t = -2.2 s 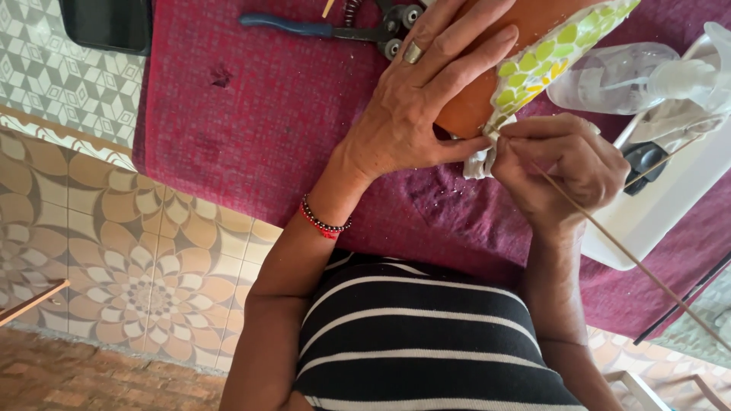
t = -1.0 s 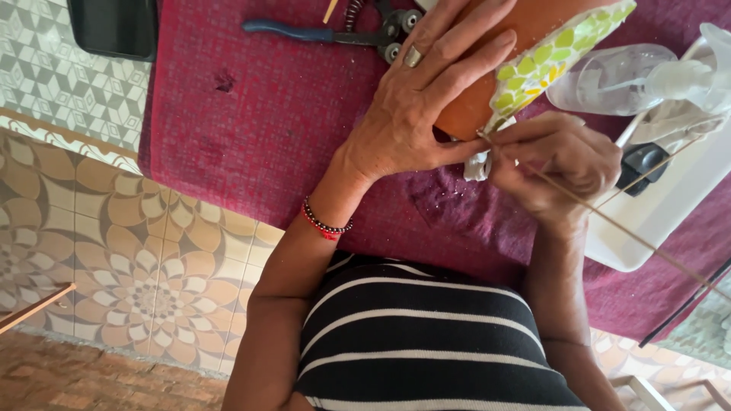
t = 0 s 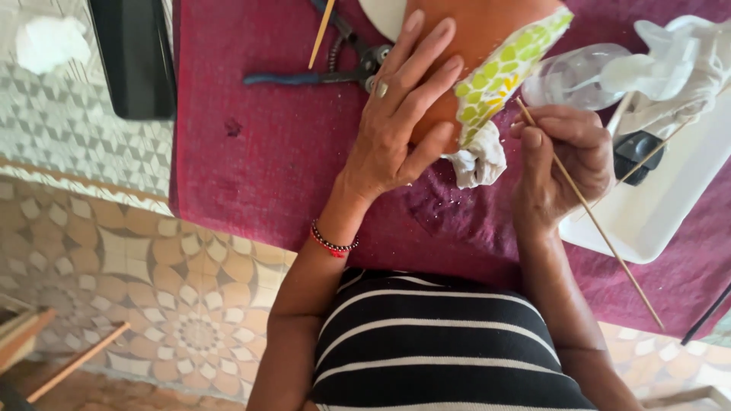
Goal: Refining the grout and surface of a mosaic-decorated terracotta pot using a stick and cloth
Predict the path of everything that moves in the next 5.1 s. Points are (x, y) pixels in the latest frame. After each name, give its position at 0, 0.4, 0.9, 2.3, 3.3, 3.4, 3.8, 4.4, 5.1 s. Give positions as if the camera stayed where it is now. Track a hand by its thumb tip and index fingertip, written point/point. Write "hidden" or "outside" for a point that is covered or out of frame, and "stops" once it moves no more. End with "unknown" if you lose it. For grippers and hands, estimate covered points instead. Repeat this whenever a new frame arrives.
mosaic terracotta pot: (489, 57) (486, 35) (513, 42) (456, 47) outside outside (316, 2) (458, 38) (447, 44)
long wooden skewer: (591, 213) (624, 210) (664, 223) (614, 202) outside outside (679, 310) (636, 254) (586, 261)
small crumpled cloth: (480, 158) (480, 158) (480, 158) (480, 158) (667, 90) (677, 79) (570, 95) (525, 92) (504, 99)
left hand: (444, 121)/(459, 63) (477, 109)/(471, 56) (540, 110)/(555, 14) (480, 131)/(405, 53) (354, 36)/outside (331, 44)/outside (383, 101)/(176, 26) (501, 116)/(379, 58) (492, 123)/(426, 75)
right hand: (533, 121)/(549, 133) (521, 108)/(539, 119) (522, 110)/(536, 121) (524, 105)/(538, 117) (730, 101)/outside outside/(728, 122) (605, 111)/(617, 117) (529, 116)/(527, 73) (532, 109)/(535, 71)

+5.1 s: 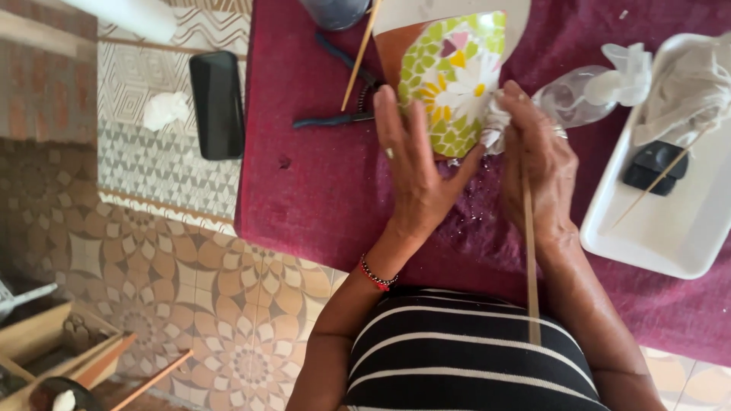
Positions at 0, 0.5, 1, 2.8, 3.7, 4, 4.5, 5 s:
mosaic terracotta pot: (440, 82) (454, 75) (451, 75) (441, 71) stops
long wooden skewer: (529, 228) (540, 219) (523, 45) (531, 91) stops
larger off-white rag: (689, 94) (689, 94) (689, 94) hidden outside outside outside outside
white foam tray: (668, 160) (668, 160) (668, 160) outside (636, 175) stops
black tint brush: (656, 168) (656, 168) (656, 168) outside (617, 174) (614, 175) (661, 190) (622, 203)
thin wooden skewer: (674, 163) (674, 163) (674, 163) outside (641, 192) stops
left hand: (485, 140)/(414, 104) (477, 143)/(485, 125) (483, 157)/(492, 136) (645, 188)/(657, 104) (576, 189)/(600, 163) (597, 201)/(629, 144) (700, 188)/outside (626, 218)/(663, 176)
right hand: (512, 125)/(509, 95) (501, 133)/(495, 104) (502, 150)/(518, 110) outside outside unknown

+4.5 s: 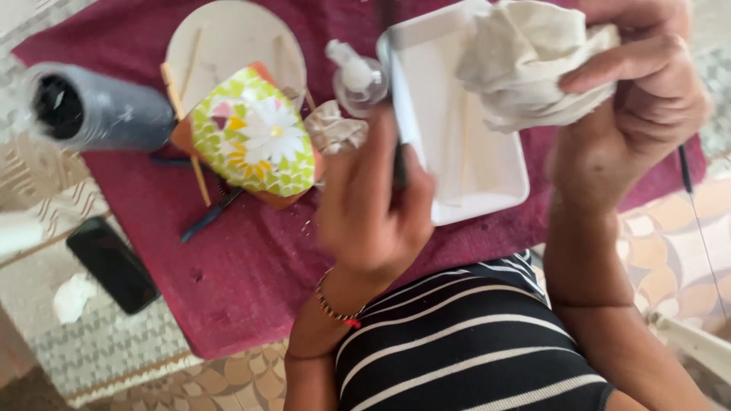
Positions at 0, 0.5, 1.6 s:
larger off-white rag: (535, 63) (496, 111) (460, 71)
white foam tray: (457, 116) (457, 116) (442, 84)
black tint brush: (399, 158) (452, 148) (452, 105)
clear spray bottle: (359, 80) (359, 80) (324, 36)
left hand: (415, 142)/(384, 116) (457, 160)/(444, 119) (349, 44)/(266, 23)
right hand: (574, 39)/(566, 94) (533, 82)/(511, 119) (403, 132)/(398, 101)

